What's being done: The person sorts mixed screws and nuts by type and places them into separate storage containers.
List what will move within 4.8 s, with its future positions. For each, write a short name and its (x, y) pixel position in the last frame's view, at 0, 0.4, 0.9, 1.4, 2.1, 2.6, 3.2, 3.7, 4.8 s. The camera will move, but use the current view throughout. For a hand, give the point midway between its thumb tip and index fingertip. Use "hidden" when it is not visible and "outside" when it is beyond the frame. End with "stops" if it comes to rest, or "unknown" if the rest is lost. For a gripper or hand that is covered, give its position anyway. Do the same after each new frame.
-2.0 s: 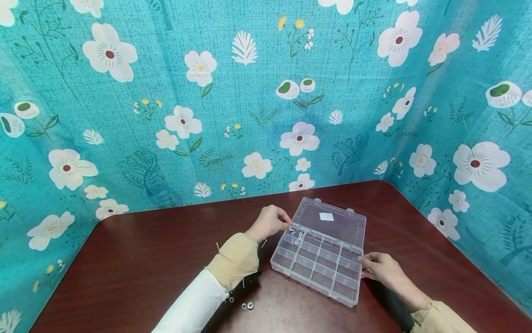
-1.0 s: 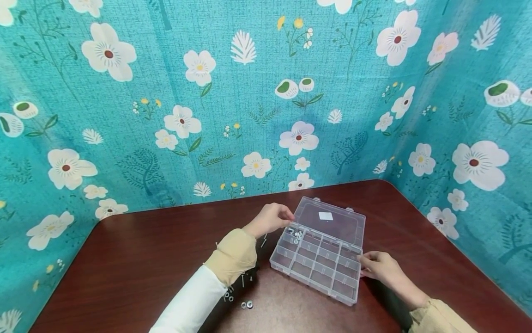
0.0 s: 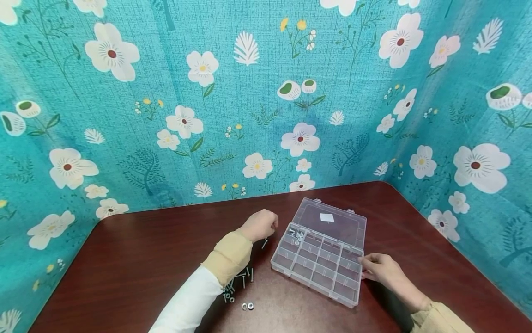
long silver screw: hidden hidden hidden (273, 233) (290, 237) (293, 242) (290, 247) stops
left hand: (279, 229) (274, 232) (273, 238) (279, 234) (293, 238) (296, 243) (291, 248) (274, 256) (258, 276)

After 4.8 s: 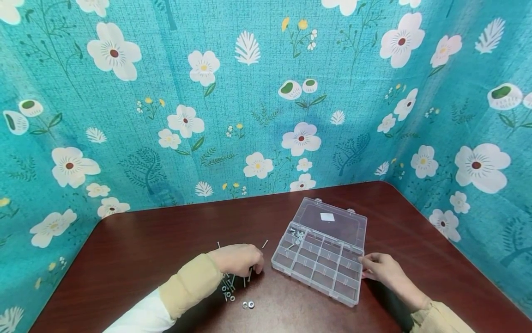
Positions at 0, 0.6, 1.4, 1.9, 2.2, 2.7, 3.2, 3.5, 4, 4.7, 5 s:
long silver screw: (250, 274) (255, 278) (267, 263) (276, 248) (285, 236) (295, 237) (292, 243) (293, 249) stops
left hand: (258, 274) (259, 280) (270, 266) (282, 246) (290, 236) (298, 237) (295, 240) (290, 239) (277, 248) (252, 247) (244, 260)

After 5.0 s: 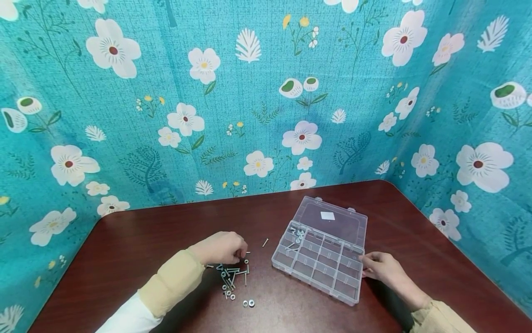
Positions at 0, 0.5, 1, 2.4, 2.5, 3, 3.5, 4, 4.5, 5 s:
silver screw: (236, 263) (236, 263) (236, 265) (277, 234) (280, 232) (292, 232) (295, 244) (295, 244) (295, 244) hidden
left hand: (245, 260) (238, 265) (240, 268) (284, 233) (287, 231) (296, 232) (291, 236) (273, 240) (260, 251) (251, 262)

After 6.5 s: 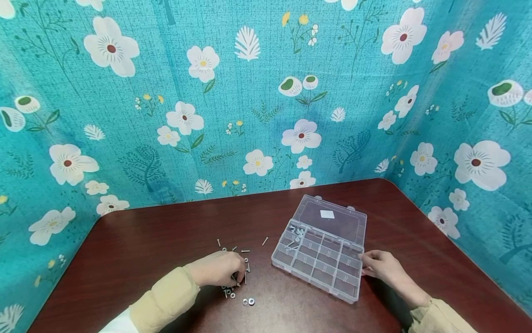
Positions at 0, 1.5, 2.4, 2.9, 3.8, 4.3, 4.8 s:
long silver screw: (235, 277) (269, 254) (292, 234) (291, 243) stops
left hand: (240, 283) (274, 251) (297, 234) (288, 232) (274, 240) (269, 240) (265, 242)

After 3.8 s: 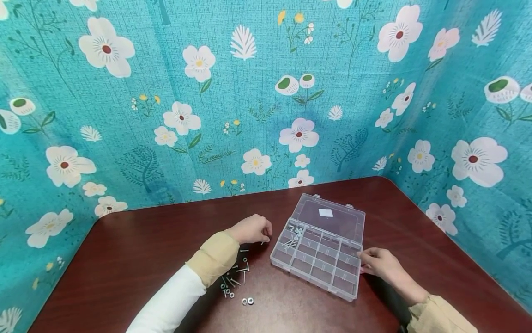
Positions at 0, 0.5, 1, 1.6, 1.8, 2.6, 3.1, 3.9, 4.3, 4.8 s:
thin silver screw: (263, 241) (264, 239) (260, 239) (275, 242) (283, 247) (285, 249) (292, 245) (292, 245) (292, 245) hidden
long silver screw: (248, 265) (248, 265) (248, 265) (248, 265) (248, 265) (248, 265) (248, 265) (250, 267) (258, 268) (279, 255)
left hand: (273, 240) (268, 239) (264, 241) (279, 244) (285, 249) (286, 254) (266, 261) (256, 270) (260, 272) (283, 260)

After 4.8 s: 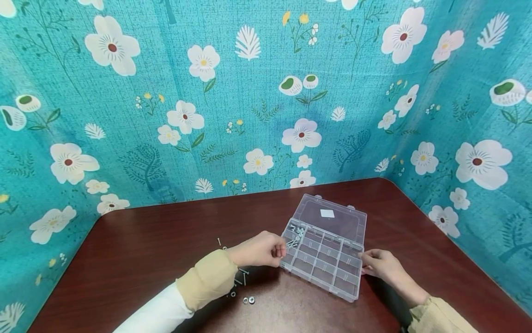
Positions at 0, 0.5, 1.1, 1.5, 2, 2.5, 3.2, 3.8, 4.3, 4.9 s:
short silver screw: (246, 250) (246, 250) (246, 250) (246, 250) (250, 251) (262, 246) (284, 246) (286, 258) (277, 255) (277, 255)
left hand: (285, 260) (289, 253) (269, 241) (256, 248) (253, 254) (264, 246) (287, 247) (293, 259) (274, 266) (252, 267)

